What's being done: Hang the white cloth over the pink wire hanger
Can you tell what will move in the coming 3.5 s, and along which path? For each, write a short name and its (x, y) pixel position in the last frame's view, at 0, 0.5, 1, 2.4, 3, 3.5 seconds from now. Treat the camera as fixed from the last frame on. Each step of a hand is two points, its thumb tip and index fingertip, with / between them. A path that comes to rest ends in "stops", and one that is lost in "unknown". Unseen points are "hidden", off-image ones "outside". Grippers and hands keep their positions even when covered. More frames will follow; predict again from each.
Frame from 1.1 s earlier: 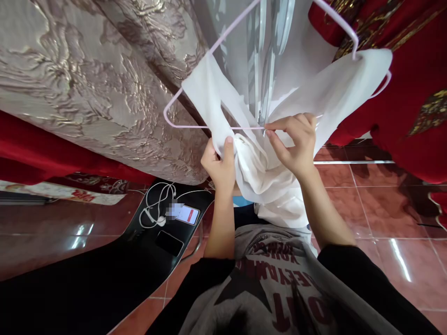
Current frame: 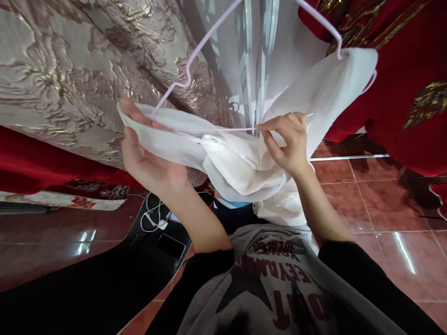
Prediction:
white cloth: (255, 167) (263, 171) (267, 172) (265, 171) (257, 170) (265, 168)
pink wire hanger: (262, 65) (248, 67) (274, 52) stops
left hand: (128, 120)/(125, 105) (206, 128)/(214, 136) (205, 127)/(215, 138) (212, 129)/(221, 136) (137, 89)/(162, 99) (192, 64)/(186, 112)
right hand: (266, 133)/(258, 132) (281, 136)/(272, 125) (310, 128)/(317, 111) (293, 117)/(287, 115) (288, 118)/(286, 120) (318, 114)/(315, 120)

